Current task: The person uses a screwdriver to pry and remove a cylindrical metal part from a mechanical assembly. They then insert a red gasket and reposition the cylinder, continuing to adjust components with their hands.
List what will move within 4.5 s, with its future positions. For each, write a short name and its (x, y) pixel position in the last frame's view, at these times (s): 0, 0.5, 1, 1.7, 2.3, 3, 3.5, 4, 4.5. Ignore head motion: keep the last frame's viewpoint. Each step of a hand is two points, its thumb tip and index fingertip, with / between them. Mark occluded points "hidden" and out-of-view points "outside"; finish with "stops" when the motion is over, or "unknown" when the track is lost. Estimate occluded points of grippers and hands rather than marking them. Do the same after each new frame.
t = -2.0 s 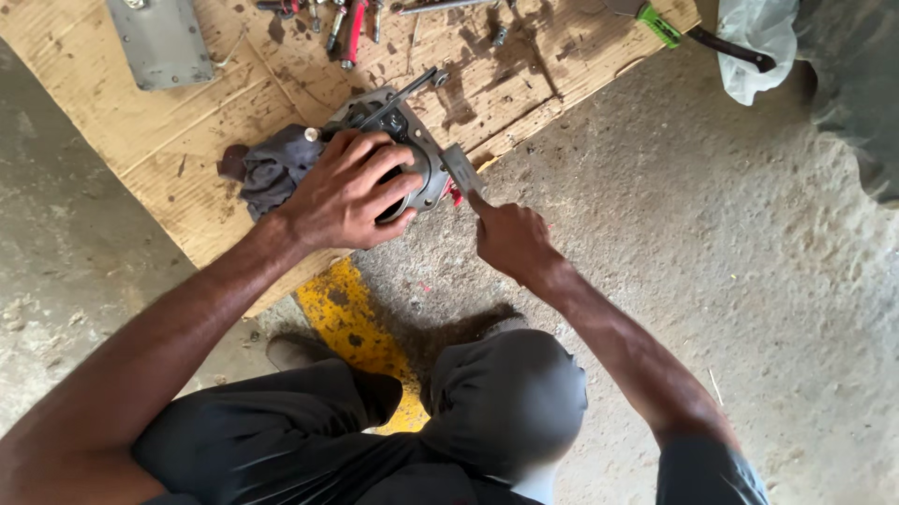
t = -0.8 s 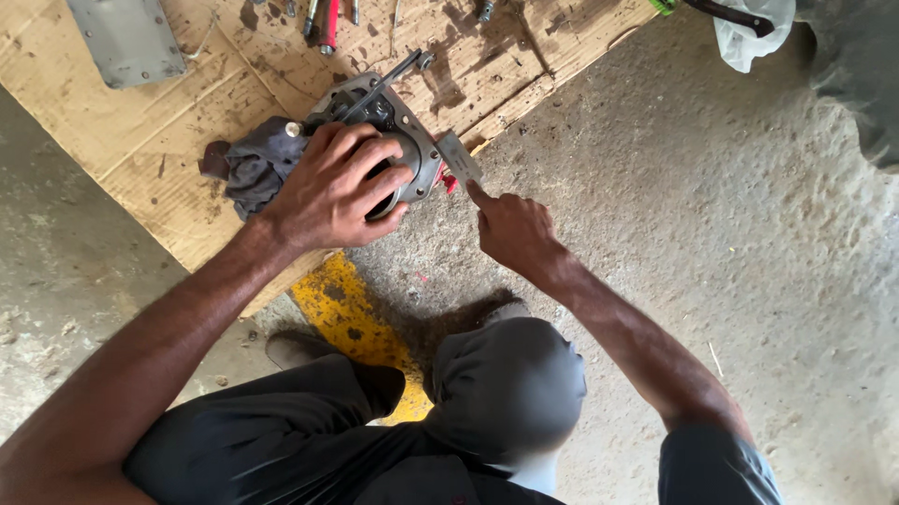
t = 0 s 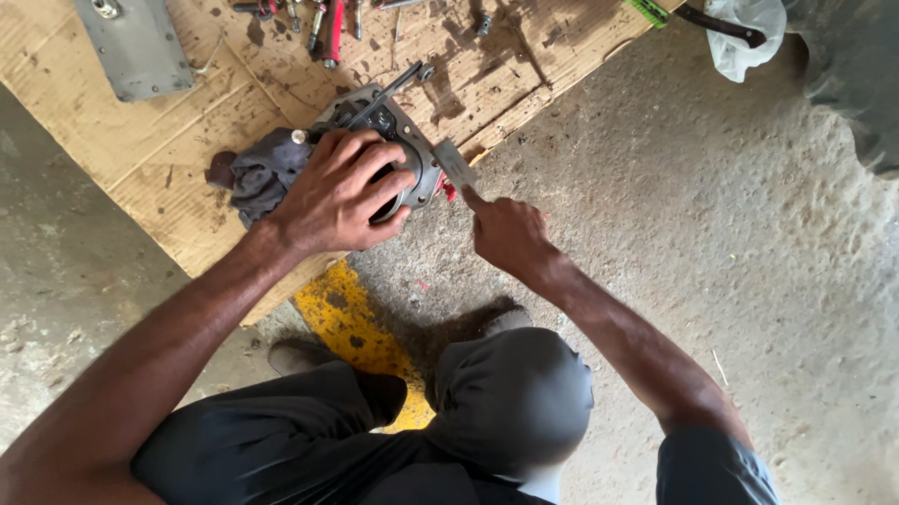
chisel with teal and red handle: (468, 189) (445, 184) (414, 222) (481, 233) (611, 333) (814, 349) (582, 304) (510, 273) (377, 188)
metal cylinder housing assembly: (382, 157) (370, 162) (357, 241) (343, 210) (270, 442) hidden (157, 494) hidden hidden
left hand: (403, 206)/(403, 174) (389, 209)/(388, 181) (374, 273)/(375, 250) (359, 288)/(359, 249) outside unknown
right hand: (479, 217)/(469, 189) (454, 215)/(448, 187) (424, 247)/(414, 220) (475, 247)/(459, 210) (614, 347)/(564, 285) (894, 360)/(765, 243) (561, 328)/(519, 261) (494, 309)/(450, 207) (422, 302)/(377, 195)

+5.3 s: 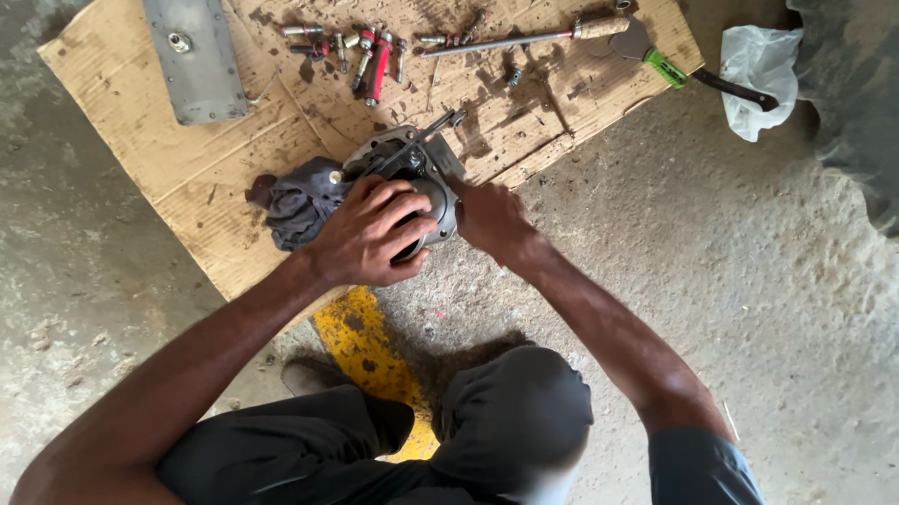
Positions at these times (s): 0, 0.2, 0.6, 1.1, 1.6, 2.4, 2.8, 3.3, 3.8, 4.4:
chisel with teal and red handle: (452, 171) (453, 164) (457, 158) (476, 168) (478, 151) (493, 157) (517, 187) (528, 203) (518, 187) (516, 186)
metal cylinder housing assembly: (405, 194) (410, 188) (417, 185) (433, 184) (444, 180) (458, 170) (478, 175) (482, 178) (485, 176) (470, 169)
left hand: (426, 250)/(429, 223) (430, 247)/(434, 220) (436, 243)/(441, 217) (451, 240)/(457, 212) (462, 235)/(469, 207) (470, 226)/(477, 202) (487, 231)/(492, 204) (490, 234)/(500, 207) (495, 228)/(505, 203) (489, 216)/(499, 192)
right hand: (454, 200)/(444, 166) (457, 201)/(453, 169) (464, 196)/(459, 164) (477, 198)/(467, 167) (483, 191)/(482, 156) (497, 188)/(487, 159) (529, 221)/(514, 192) (536, 233)/(524, 201) (529, 223)/(517, 194) (513, 208)/(502, 181)

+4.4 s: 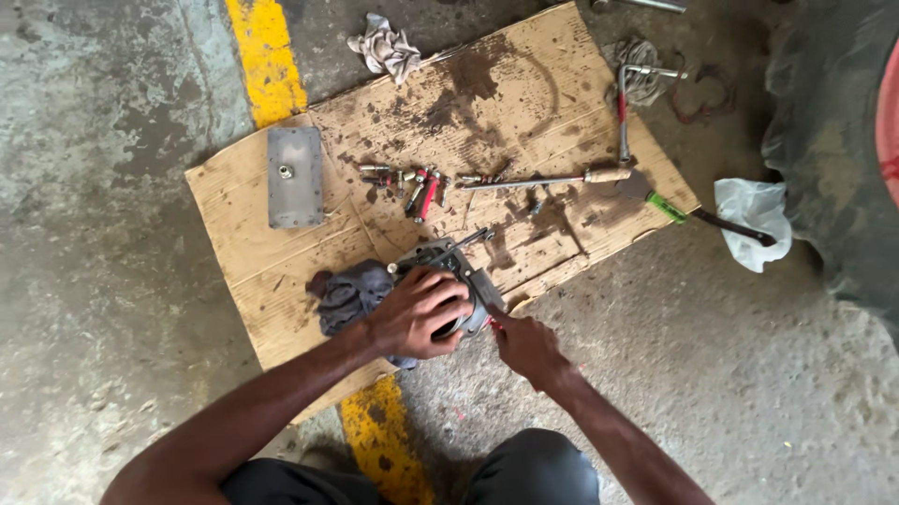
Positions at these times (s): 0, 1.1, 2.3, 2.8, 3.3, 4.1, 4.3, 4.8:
chisel with teal and red handle: (493, 306) (493, 274) (532, 317) (535, 314) (541, 306) (556, 243) stops
metal cylinder housing assembly: (440, 288) (476, 292) (485, 289) (484, 285) (481, 285) (469, 267) (477, 268) (481, 264)
dark grey rag: (351, 295) (351, 295) (351, 295) (351, 295) (351, 295) (351, 295) (362, 292) (468, 367)
left hand: (455, 329)/(463, 308) (502, 331)/(510, 311) (507, 324)/(516, 304) (508, 321)/(519, 299) (503, 319)/(511, 298) (524, 291)/(528, 271) (550, 267)/(551, 244) (551, 266)/(558, 234)
right hand: (489, 326)/(481, 301) (517, 301)/(506, 274) (561, 342)/(547, 312) (557, 339)/(550, 311) (551, 306)/(542, 292) (414, 348)/(412, 341) (389, 321)/(390, 316) (563, 316)/(551, 316)

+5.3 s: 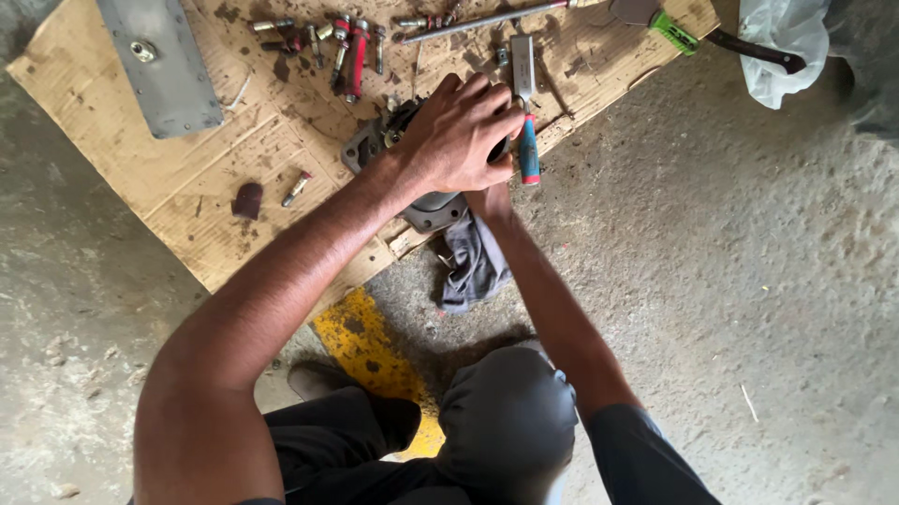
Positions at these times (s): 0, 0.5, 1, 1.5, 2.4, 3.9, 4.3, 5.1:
metal cylinder housing assembly: (428, 161) (423, 157) (420, 163) (420, 163) (420, 163) (409, 166) (409, 167) (417, 158)
dark grey rag: (473, 264) (473, 258) (455, 260) (404, 305) (340, 309) (340, 300) stops
small piece of sandpaper: hidden hidden hidden hidden (392, 279) (422, 242) (439, 221) (428, 229)
left hand: (509, 166)/(517, 121) (513, 152)/(508, 120) (309, 185)/(316, 172) (382, 284)/(400, 297) (294, 275)/(299, 262) (450, 194)/(449, 147) (476, 187)/(461, 89) (456, 183)/(416, 87)
right hand: (457, 148)/(466, 117) (406, 235)/(383, 231) (403, 232)/(364, 214) (398, 291)/(387, 284) (399, 268)/(391, 255) (418, 229)/(414, 227) (433, 226)/(422, 225) (437, 221)/(418, 217)

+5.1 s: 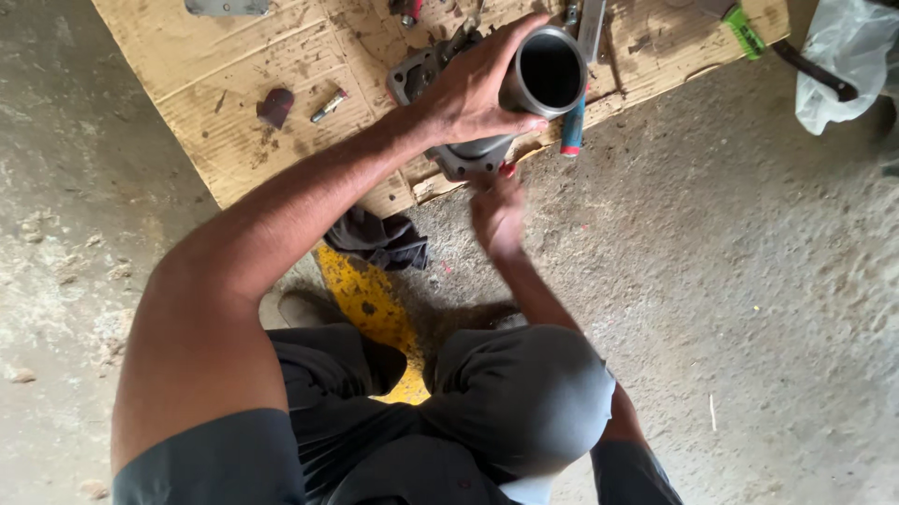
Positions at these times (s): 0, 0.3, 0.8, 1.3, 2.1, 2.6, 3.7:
metal cylinder housing assembly: (492, 101) (491, 102) (487, 104) (488, 96) (498, 94) (463, 56) (482, 2)
small piece of sandpaper: (482, 178) (489, 175) (505, 170) (507, 156) (579, 114) outside (537, 33)
left hand: (540, 131)/(534, 16) (544, 126)/(542, 16) (539, 125)/(538, 20) (534, 122)/(533, 14) (546, 112)/(545, 38) (490, 83)/(456, 44) outside
right hand: (493, 172)/(475, 163) (489, 186)/(476, 165) (492, 165)/(490, 161) (509, 161)/(504, 148) (576, 116)/(572, 108) outside (520, 51)/(517, 39)

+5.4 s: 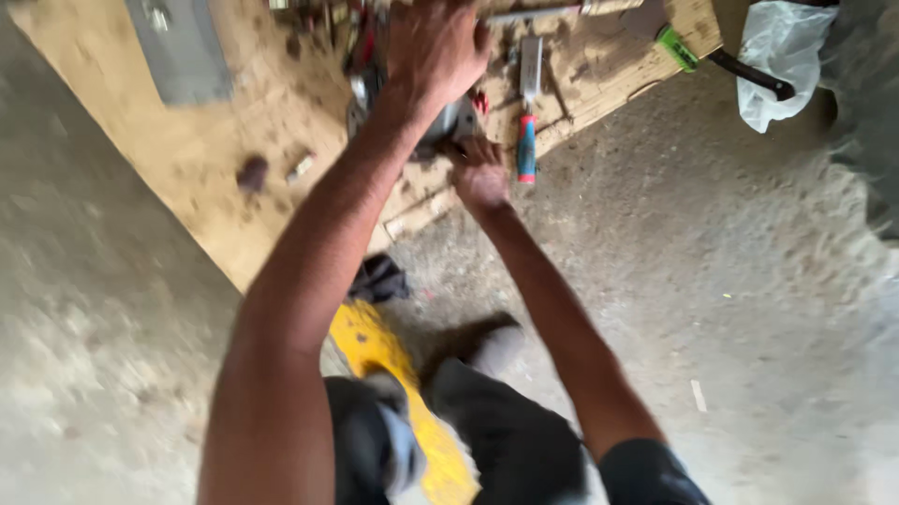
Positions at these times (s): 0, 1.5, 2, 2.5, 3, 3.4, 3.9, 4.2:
small piece of sandpaper: (452, 147) (416, 170) (445, 161) (421, 165) (466, 150) (477, 120) (476, 125) (476, 133)
right hand: (444, 166)/(434, 143) (427, 160)/(412, 156) (430, 164)/(420, 152) (432, 166)/(422, 155) (477, 144)/(458, 136) (475, 135)/(469, 119) (472, 126)/(464, 115) (479, 133)/(468, 117)

